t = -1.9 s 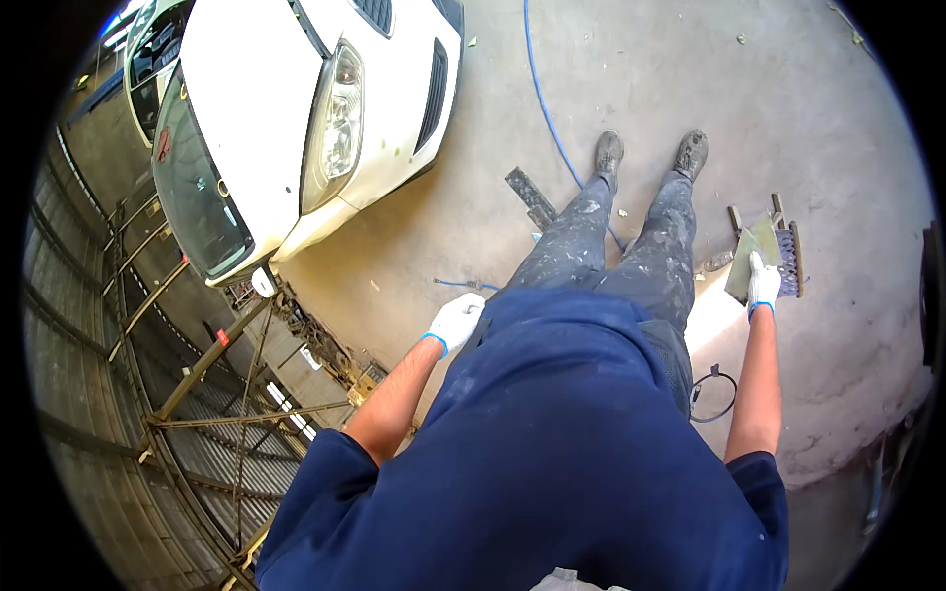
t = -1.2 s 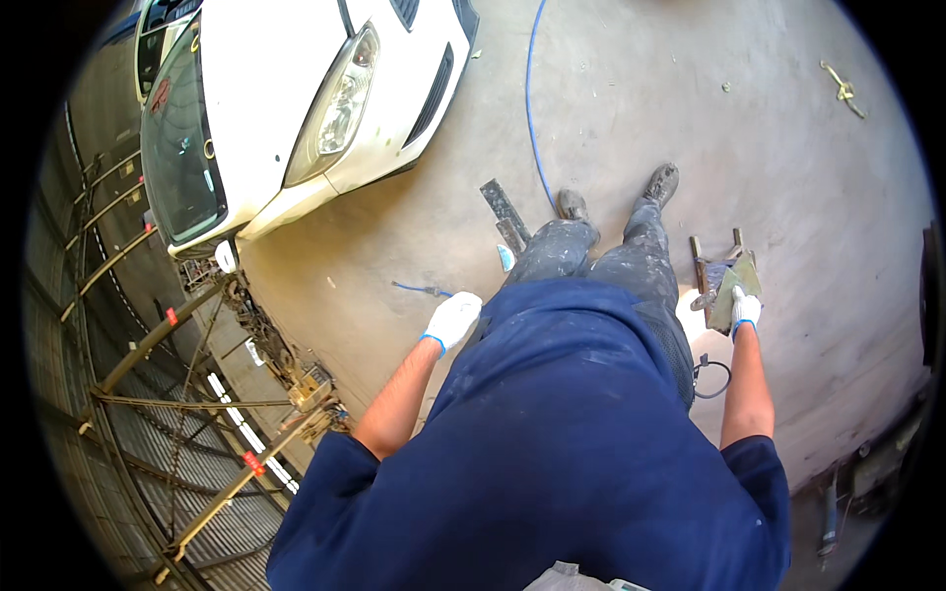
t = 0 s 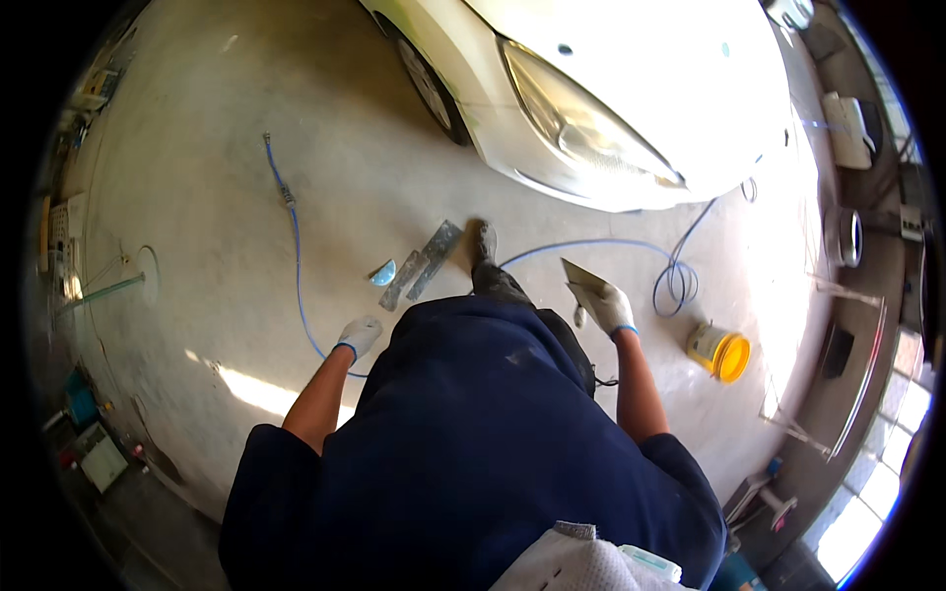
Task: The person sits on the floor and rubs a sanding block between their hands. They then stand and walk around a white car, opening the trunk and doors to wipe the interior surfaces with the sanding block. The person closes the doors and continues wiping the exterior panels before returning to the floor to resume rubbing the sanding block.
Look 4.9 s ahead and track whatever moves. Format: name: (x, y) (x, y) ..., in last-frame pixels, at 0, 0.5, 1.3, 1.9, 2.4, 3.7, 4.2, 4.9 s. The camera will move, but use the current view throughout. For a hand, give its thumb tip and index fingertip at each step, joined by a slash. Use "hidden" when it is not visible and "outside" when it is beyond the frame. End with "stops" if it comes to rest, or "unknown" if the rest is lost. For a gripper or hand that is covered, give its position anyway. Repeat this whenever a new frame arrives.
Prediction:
bunch of flat yellow-green putty scrapers: (585, 284) (395, 72) outside outside outside outside outside outside
left hand: (379, 326)/(376, 327) (370, 298)/(368, 303) (236, 12)/(240, 15) outside outside outside outside outside
right hand: (586, 291)/(585, 288) (400, 68)/(410, 69) outside outside outside outside outside outside

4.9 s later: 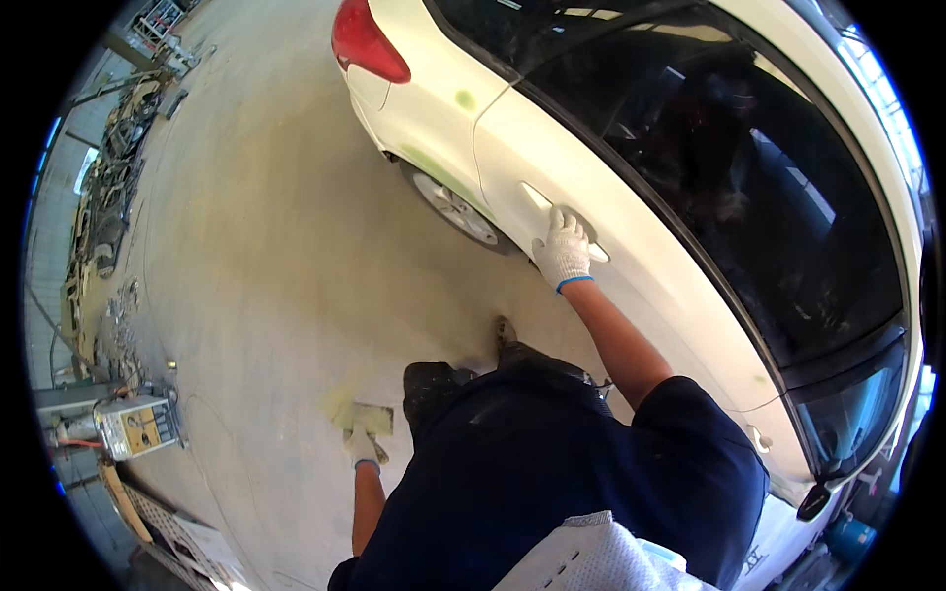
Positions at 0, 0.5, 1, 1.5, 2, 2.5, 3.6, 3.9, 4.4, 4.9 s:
bunch of flat yellow-green putty scrapers: (359, 414) (365, 334) (364, 351) (373, 360) (327, 360) (303, 285) (508, 239) (580, 216) (621, 208) (606, 219)
white rear car door: (658, 236) (647, 214) (616, 203) (611, 209) (589, 244) (588, 476) (582, 447) stops
left hand: (364, 421)/(363, 417) (364, 340)/(370, 342) (357, 351)/(360, 357) (371, 364)/(374, 366) (321, 366)/(320, 374) (299, 295)/(303, 291) (497, 236)/(490, 238) (564, 207)/(568, 201) (678, 129)/(685, 124) outside
right hand: (543, 242)/(561, 214) (545, 227)/(570, 235) (510, 205)/(535, 210) (502, 199)/(528, 205) (484, 276)/(494, 280) (425, 549)/(437, 542) (519, 243)/(528, 242) (585, 222)/(583, 220) (628, 213)/(626, 213) (615, 224)/(613, 225)

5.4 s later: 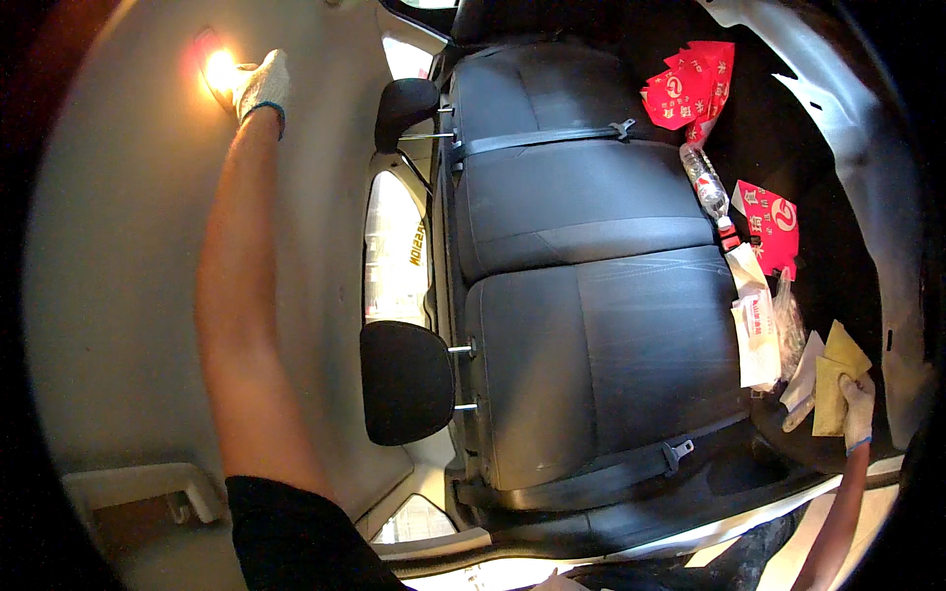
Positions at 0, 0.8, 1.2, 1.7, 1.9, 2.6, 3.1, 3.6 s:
bunch of flat yellow-green putty scrapers: (838, 377) (833, 374) (838, 371) (848, 505) (814, 585) (639, 581) (594, 571) (603, 574)
left hand: (281, 58)/(256, 72) (276, 36)/(250, 50) (617, 294)/(605, 285) (820, 534)/(819, 509) outside/(793, 582) (636, 581)/(647, 572) (590, 573)/(598, 563) (595, 584)/(601, 572)
right hand: (845, 379)/(845, 368) (845, 378)/(847, 367) (848, 373)/(847, 361) (844, 522)/(856, 493) outside/(817, 573) unknown

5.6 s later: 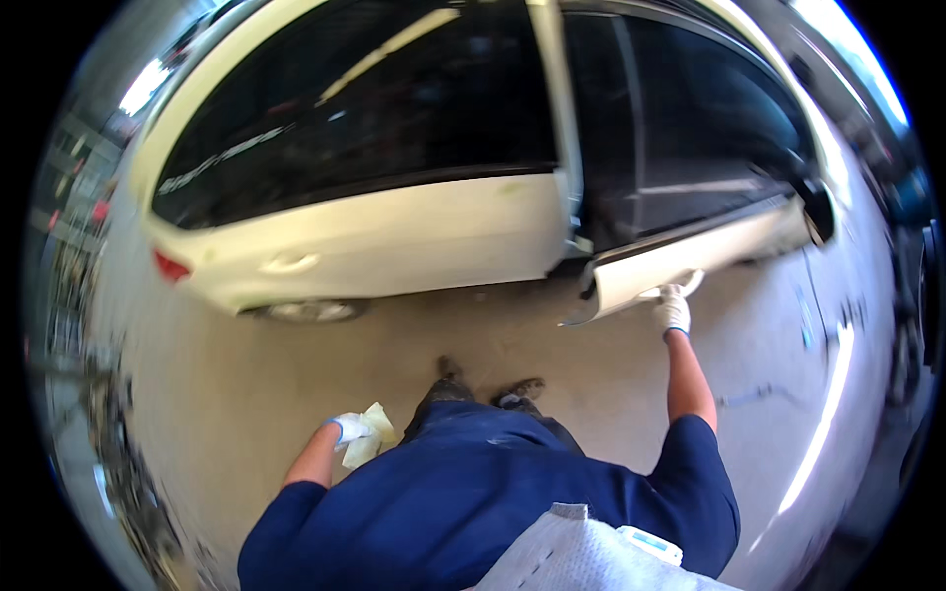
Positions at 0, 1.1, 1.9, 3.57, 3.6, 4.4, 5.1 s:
bunch of flat yellow-green putty scrapers: (370, 434) (624, 288) (655, 205) (622, 152) stops
white front car door: (695, 222) (775, 358) hidden hidden hidden hidden hidden
left hand: (386, 419)/(383, 415) (622, 282)/(617, 276) (648, 198)/(642, 200) outside outside outside outside
right hand: (688, 296)/(686, 287) (628, 308)/(624, 305) (655, 209)/(649, 215) (623, 148)/(619, 150) stops

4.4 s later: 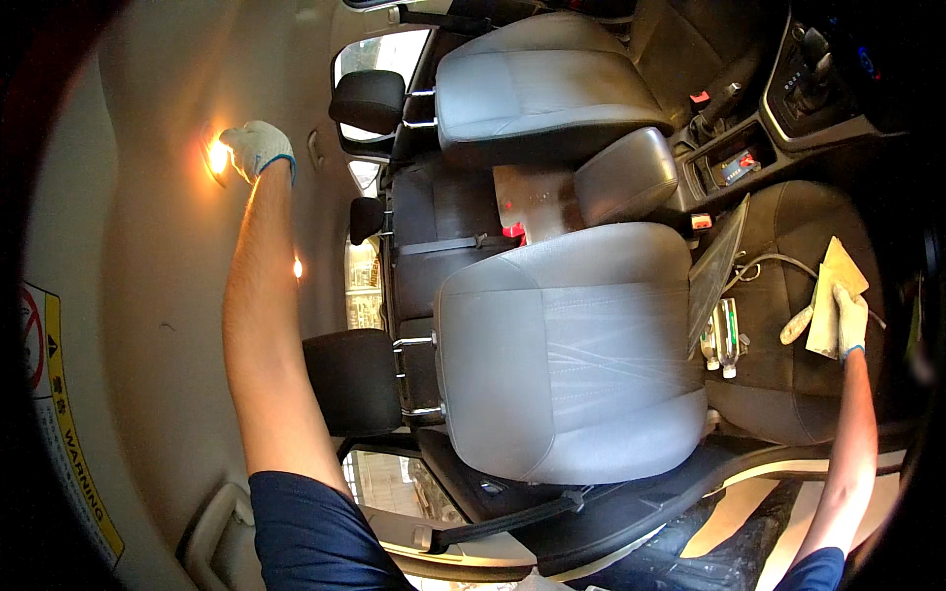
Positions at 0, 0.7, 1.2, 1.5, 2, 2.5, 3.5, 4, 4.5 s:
left hand: (246, 126)/(239, 136) (236, 131)/(231, 139) (252, 153)/(237, 147) (252, 147)/(240, 142) (239, 159)/(232, 143) (248, 149)/(239, 147) (260, 119)/(249, 124) (252, 128)/(240, 132) (248, 124)/(240, 131)

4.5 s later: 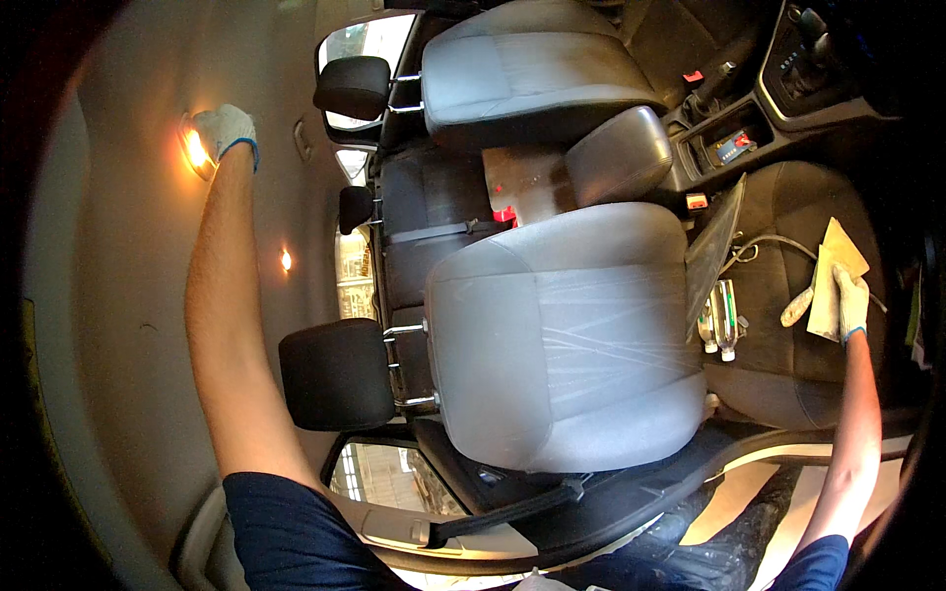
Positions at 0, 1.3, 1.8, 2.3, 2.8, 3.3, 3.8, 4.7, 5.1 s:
left hand: (235, 113)/(228, 121) (231, 124)/(221, 130) (249, 105)/(242, 112) (238, 115)/(234, 122) (246, 112)/(239, 118) (239, 117)/(235, 125) (225, 121)/(216, 126) (223, 112)/(210, 113) (227, 116)/(231, 116)

